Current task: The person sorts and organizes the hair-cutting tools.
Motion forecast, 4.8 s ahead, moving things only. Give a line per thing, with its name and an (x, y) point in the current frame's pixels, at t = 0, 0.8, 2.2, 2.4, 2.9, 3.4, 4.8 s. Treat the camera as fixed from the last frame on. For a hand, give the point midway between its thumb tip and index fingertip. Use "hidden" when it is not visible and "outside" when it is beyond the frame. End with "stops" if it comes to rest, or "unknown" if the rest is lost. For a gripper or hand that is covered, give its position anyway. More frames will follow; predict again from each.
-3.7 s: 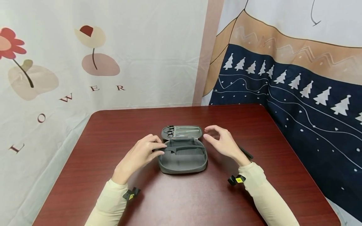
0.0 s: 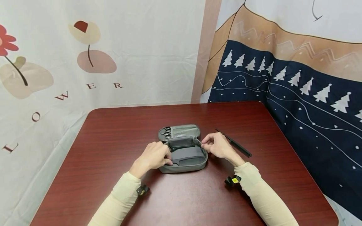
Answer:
left hand: (166, 165) (167, 165) (160, 145) (157, 145) (154, 151) stops
right hand: (197, 146) (197, 146) (197, 146) (197, 146) (197, 146) (197, 145) (224, 137)

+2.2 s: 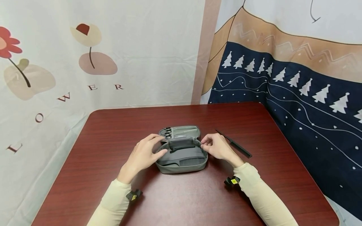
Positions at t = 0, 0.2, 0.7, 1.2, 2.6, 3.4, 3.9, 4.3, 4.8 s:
left hand: (160, 145) (158, 145) (154, 152) stops
right hand: (197, 146) (197, 146) (197, 146) (197, 146) (224, 137) (236, 147) (237, 151) stops

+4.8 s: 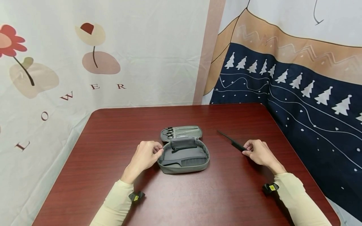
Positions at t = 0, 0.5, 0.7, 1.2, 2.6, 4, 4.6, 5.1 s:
thin black rat-tail comb: (236, 144) (236, 141) (234, 135) (223, 126) (194, 128) (194, 129) (194, 133) (191, 139)
left hand: (157, 151) (157, 151) (157, 152) (157, 152) (157, 151) (162, 128) (173, 133) (177, 138)
right hand: (239, 151) (239, 147) (238, 142) (227, 134) (200, 133) (200, 134) (199, 137) (196, 141)

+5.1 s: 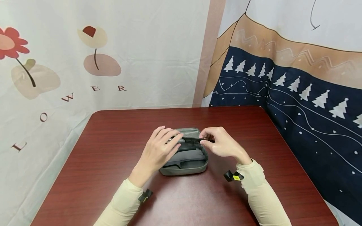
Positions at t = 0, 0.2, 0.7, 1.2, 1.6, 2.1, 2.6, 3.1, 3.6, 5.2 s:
thin black rat-tail comb: (191, 140) (190, 141) (188, 143) (189, 143) (188, 143) (187, 144) (184, 143) (179, 143) (177, 146) (182, 151)
left hand: (176, 140) (176, 141) (174, 141) (172, 142) (170, 142) (171, 142) (168, 142) (162, 146) (158, 150) (168, 155)
right hand: (195, 142) (195, 143) (194, 145) (193, 145) (193, 145) (190, 143) (189, 136) (194, 131) (201, 138) (202, 153)

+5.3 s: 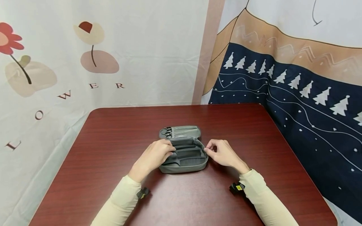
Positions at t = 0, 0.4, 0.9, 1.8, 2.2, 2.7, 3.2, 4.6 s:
left hand: (169, 153) (171, 153) (173, 154) (173, 155) (173, 154) (170, 155) (171, 154) (173, 142)

